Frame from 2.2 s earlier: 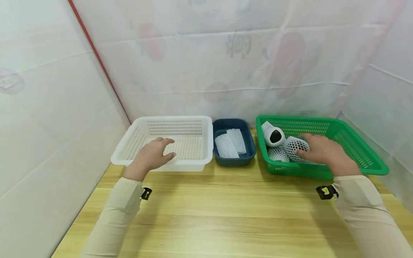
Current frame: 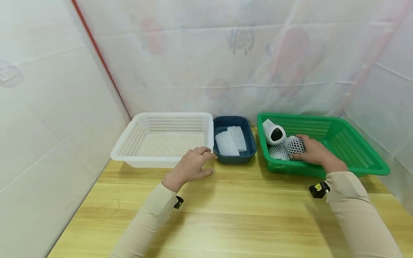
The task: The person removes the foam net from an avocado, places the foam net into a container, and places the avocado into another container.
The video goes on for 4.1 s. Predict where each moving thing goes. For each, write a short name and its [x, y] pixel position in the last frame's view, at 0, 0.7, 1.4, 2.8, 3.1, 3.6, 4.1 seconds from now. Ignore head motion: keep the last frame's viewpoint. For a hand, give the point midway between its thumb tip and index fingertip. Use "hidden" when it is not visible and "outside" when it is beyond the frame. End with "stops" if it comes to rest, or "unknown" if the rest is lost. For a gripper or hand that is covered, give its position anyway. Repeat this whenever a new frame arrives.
dark green avocado: [296, 145] [297, 142] [301, 139] [279, 138] [270, 143] [259, 149] [250, 154]
white foam net sleeve: [296, 146] [297, 142] [301, 139] [278, 138] [269, 143] [258, 149] [249, 154]
left hand: [218, 166] [217, 163] [211, 160] [192, 163] [190, 165] [187, 170] [184, 178]
right hand: [299, 146] [301, 141] [305, 138] [284, 138] [274, 143] [262, 148] [253, 155]

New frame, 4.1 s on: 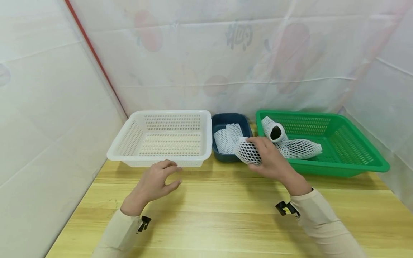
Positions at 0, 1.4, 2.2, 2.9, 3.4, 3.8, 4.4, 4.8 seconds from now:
dark green avocado: [249, 152] [238, 168] stops
white foam net sleeve: [248, 152] [237, 168] [235, 172] [236, 170] [241, 171] stops
left hand: [183, 178] [177, 180] [175, 183] [177, 180] [193, 182] [203, 184] [211, 180] [216, 178]
right hand: [252, 154] [240, 170] [238, 174] [241, 170] [247, 171] [254, 173] [258, 176] [259, 176]

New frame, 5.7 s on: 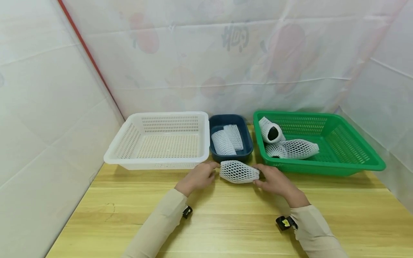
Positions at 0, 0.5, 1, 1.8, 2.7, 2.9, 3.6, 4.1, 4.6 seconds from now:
left hand: [220, 172] [223, 171] [228, 169] [231, 173] [231, 175] [229, 174] [225, 175] stops

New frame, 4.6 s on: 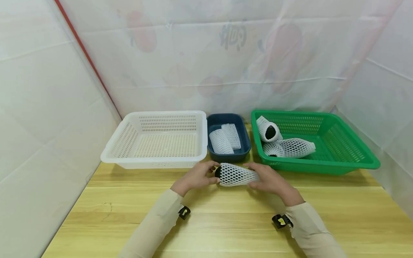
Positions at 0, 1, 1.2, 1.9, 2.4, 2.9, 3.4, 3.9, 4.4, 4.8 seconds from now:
dark green avocado: [227, 173] [227, 173] [226, 174] [223, 175] [222, 175] [220, 174] [222, 175] [220, 175] [211, 175] [211, 176]
left hand: [223, 175] [224, 176] [223, 176] [220, 177] [220, 177] [223, 175] [226, 178] [225, 178] [216, 178] [215, 179]
right hand: [251, 177] [247, 177] [249, 176] [254, 178] [253, 178] [247, 177] [241, 180] [242, 178] [251, 177] [251, 176]

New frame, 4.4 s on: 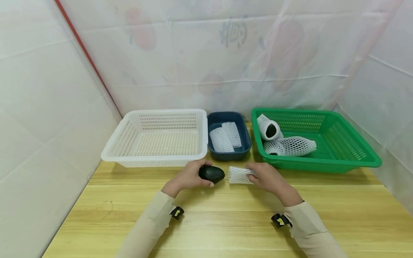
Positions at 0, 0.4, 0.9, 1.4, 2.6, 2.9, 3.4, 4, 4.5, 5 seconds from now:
dark green avocado: [212, 173] [211, 174] [206, 175] [199, 175] [184, 176] [180, 175] [179, 176] [177, 171] [175, 167] [172, 162]
white foam net sleeve: [241, 176] [241, 174] [241, 166] [243, 157] [233, 133] stops
left hand: [216, 177] [215, 178] [211, 180] [204, 179] [189, 180] [184, 178] [184, 179] [183, 173] [181, 169] [178, 164]
right hand: [251, 176] [251, 175] [250, 165] [252, 152] [242, 126] [242, 125] [241, 127] [235, 140] [229, 146] [223, 149]

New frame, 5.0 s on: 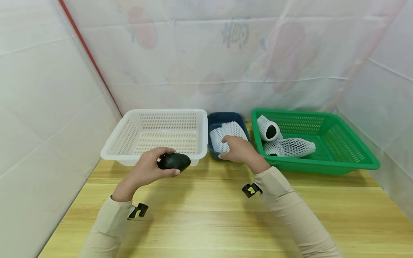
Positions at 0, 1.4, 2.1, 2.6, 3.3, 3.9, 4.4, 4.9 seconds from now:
dark green avocado: [174, 162] [169, 141] stops
left hand: [178, 164] [171, 141] [170, 144] [184, 146] [200, 151] [213, 155] [220, 157] [229, 159]
right hand: [223, 150] [204, 154] [204, 155] [215, 153] [225, 148] [235, 144] [243, 142] [253, 139]

